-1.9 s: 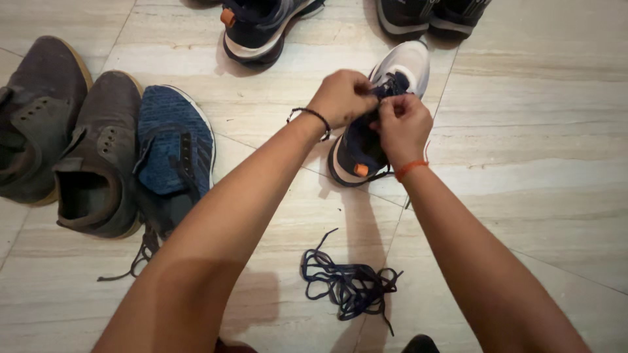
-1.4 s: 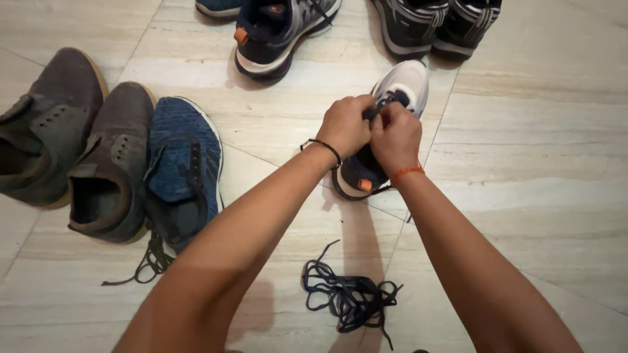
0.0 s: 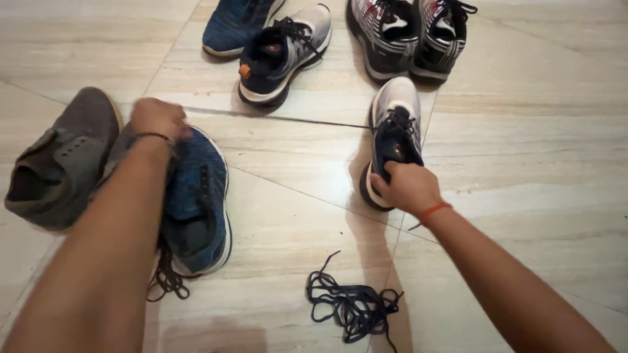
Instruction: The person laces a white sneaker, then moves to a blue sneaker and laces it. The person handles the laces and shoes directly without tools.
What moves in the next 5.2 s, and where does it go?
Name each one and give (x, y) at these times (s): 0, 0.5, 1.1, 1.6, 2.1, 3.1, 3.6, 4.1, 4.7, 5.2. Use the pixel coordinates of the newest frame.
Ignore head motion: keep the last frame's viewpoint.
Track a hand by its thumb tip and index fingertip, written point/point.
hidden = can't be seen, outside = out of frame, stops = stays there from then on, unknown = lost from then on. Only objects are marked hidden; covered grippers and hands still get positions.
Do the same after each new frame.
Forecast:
white and navy sneaker with orange heel tab: (395, 140) (390, 141) (383, 147) (390, 145) (389, 148) (387, 155) stops
dark shoelace of the white sneaker: (378, 125) (392, 124) (390, 130) (392, 127) (394, 128) (424, 156) (415, 147) (412, 127) (398, 124) (388, 130)
left hand: (180, 106)/(183, 110) (363, 131)/(376, 116) (352, 130)/(357, 127) (368, 131)/(363, 123) (374, 143)/(362, 142) (494, 277)/(487, 268) (368, 144)/(375, 143) (404, 122)/(415, 104) (405, 88)/(406, 95) (373, 57)/(373, 68)
right hand: (373, 177)/(390, 180) (426, 146)/(417, 141) (431, 158)/(426, 165) (424, 150)/(424, 162) (457, 123)/(460, 137) (545, 67)/(539, 55) (533, 26)/(543, 21) (438, 49)/(437, 43) (437, 60)/(432, 57) (426, 123)/(420, 134)

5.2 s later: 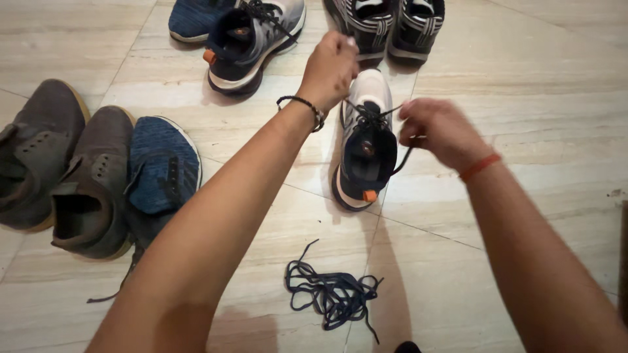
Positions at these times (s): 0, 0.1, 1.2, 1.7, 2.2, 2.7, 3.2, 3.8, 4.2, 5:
dark shoelace of the white sneaker: (371, 115) (372, 114) (387, 104) (388, 108) (394, 102) (405, 116) (380, 117) (365, 104) (345, 102) (362, 105)
left hand: (354, 40)/(355, 52) (359, 48)/(356, 57) (404, 75)/(403, 75) (377, 81)/(391, 54) (398, 84)/(405, 66) (420, 31)/(430, 35) (383, 78)/(386, 74) (380, 120)/(377, 121) (388, 122)/(396, 116) (379, 130)/(380, 132)
right hand: (409, 106)/(403, 118) (419, 92)/(418, 105) (426, 76)/(423, 73) (446, 70)/(443, 70) (518, 10)/outside (419, 57)/(416, 61) (395, 137)/(396, 137) (398, 132)/(400, 119) (394, 123)/(396, 123) (404, 140)/(398, 140)

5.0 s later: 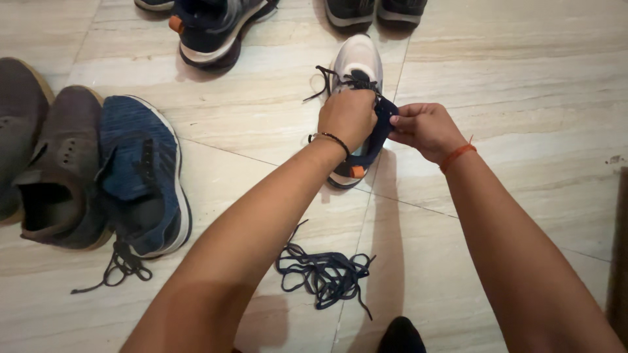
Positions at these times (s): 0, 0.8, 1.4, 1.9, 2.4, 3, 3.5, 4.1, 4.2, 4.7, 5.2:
dark shoelace of the white sneaker: (348, 82) (347, 82) (343, 81) (342, 78) (348, 83) (348, 83) (358, 90) stops
left hand: (367, 109)/(369, 111) (377, 113)/(373, 113) (375, 112)/(374, 112) (375, 107)/(370, 104) (369, 114)/(369, 114) (383, 137)/(384, 106) (324, 91)/(337, 65) (339, 123)/(342, 95) (347, 114)/(344, 93) (342, 92)/(330, 92) (325, 88)/(311, 91)
right hand: (394, 119)/(388, 119) (396, 115)/(388, 114) (382, 114)/(383, 112) (390, 114)/(385, 108) (391, 109)/(385, 112) (398, 103)/(397, 106) (463, 91)/(458, 59) (387, 114)/(385, 112) (385, 115)/(383, 112) (398, 113)/(397, 119) (434, 114)/(438, 119)

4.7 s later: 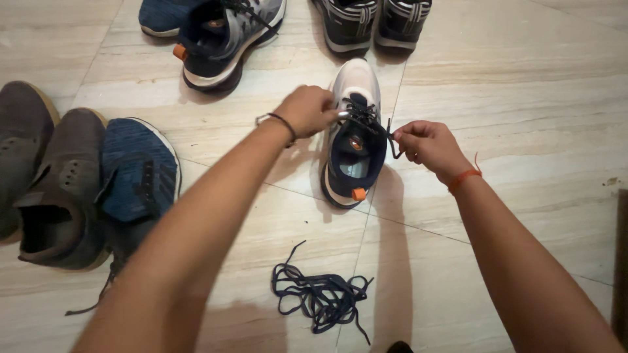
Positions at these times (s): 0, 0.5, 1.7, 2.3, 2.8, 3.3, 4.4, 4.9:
dark shoelace of the white sneaker: (361, 116) (362, 114) (363, 114) (360, 112) (362, 116) (369, 102) (364, 111) (362, 112)
left hand: (342, 115)/(329, 114) (324, 112)/(311, 115) (353, 133)/(346, 117) (343, 124)/(326, 131) (343, 57)/(337, 69) (320, 87)/(325, 90) (346, 137)/(340, 122) (339, 130)/(341, 125)
right hand: (397, 136)/(395, 141) (432, 137)/(437, 142) (378, 143)/(385, 128) (396, 149)/(404, 158) (429, 100)/(446, 74) (430, 73)/(425, 79) (363, 133)/(361, 132) (353, 129)/(353, 132)

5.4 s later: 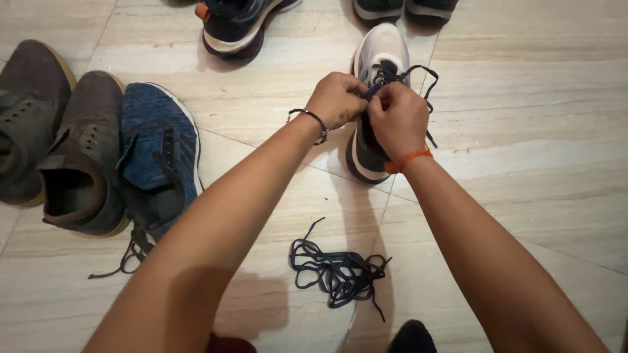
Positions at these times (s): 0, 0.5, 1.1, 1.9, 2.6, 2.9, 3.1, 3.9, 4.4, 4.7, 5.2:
white and navy sneaker with orange heel tab: (378, 103) (379, 103) (375, 107) (374, 106) (389, 93) (385, 96) (387, 93) (389, 96) (394, 93) (386, 97) (384, 100)
dark shoelace of the white sneaker: (391, 79) (390, 79) (367, 87) (385, 88) (413, 81) (410, 82) (404, 81) (422, 84) (403, 80) (398, 83) (394, 86)
left hand: (364, 101)/(367, 98) (361, 92)/(360, 96) (306, 41)/(311, 44) (360, 109)/(359, 99) (391, 98)/(387, 91) (397, 102)/(387, 102) (389, 98)/(387, 99) (401, 104)/(395, 92) (386, 94)/(377, 102) (387, 107)/(381, 107) (388, 110)/(383, 112)
right hand: (375, 97)/(377, 99) (365, 113)/(380, 85) (355, 119)/(369, 94) (362, 111)/(371, 107) (398, 101)/(406, 95) (399, 109)/(404, 101) (400, 105)/(407, 100) (401, 100)/(404, 100) (391, 90)/(396, 104) (394, 101)/(395, 105) (388, 123)/(394, 108)

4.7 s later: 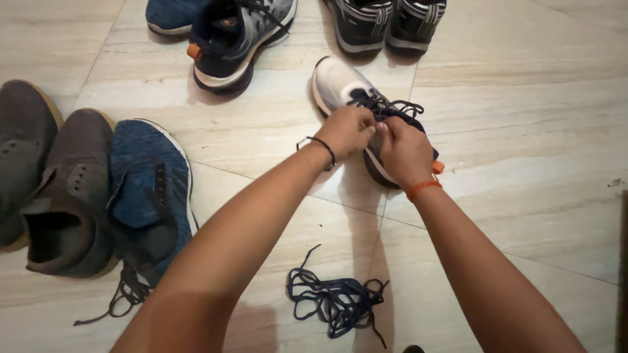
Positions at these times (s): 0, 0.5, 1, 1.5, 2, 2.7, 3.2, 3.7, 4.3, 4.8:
white and navy sneaker with orange heel tab: (374, 120) (372, 122) (369, 121) (371, 124) (369, 126) (369, 127) (373, 137) (347, 140) (337, 159) (339, 156)
dark shoelace of the white sneaker: (385, 106) (381, 109) (379, 108) (382, 104) (381, 107) (375, 110) (373, 124) (339, 126) (343, 137) (343, 137)
left hand: (375, 130)/(369, 129) (376, 132)/(372, 134) (382, 135)/(376, 137) (379, 126)/(374, 133) (370, 130)/(373, 133) (367, 135)/(368, 138) (337, 126)/(336, 130) (243, 130)/(242, 136) (307, 143)/(319, 138) (320, 142)/(308, 149)
right hand: (382, 123)/(383, 128) (377, 145)/(383, 130) (387, 143)/(389, 135) (384, 119)/(387, 132) (386, 137)/(392, 132) (381, 128)/(384, 138) (398, 125)/(404, 139) (391, 151)/(399, 137) (354, 184)/(359, 171) (369, 162)/(381, 172)

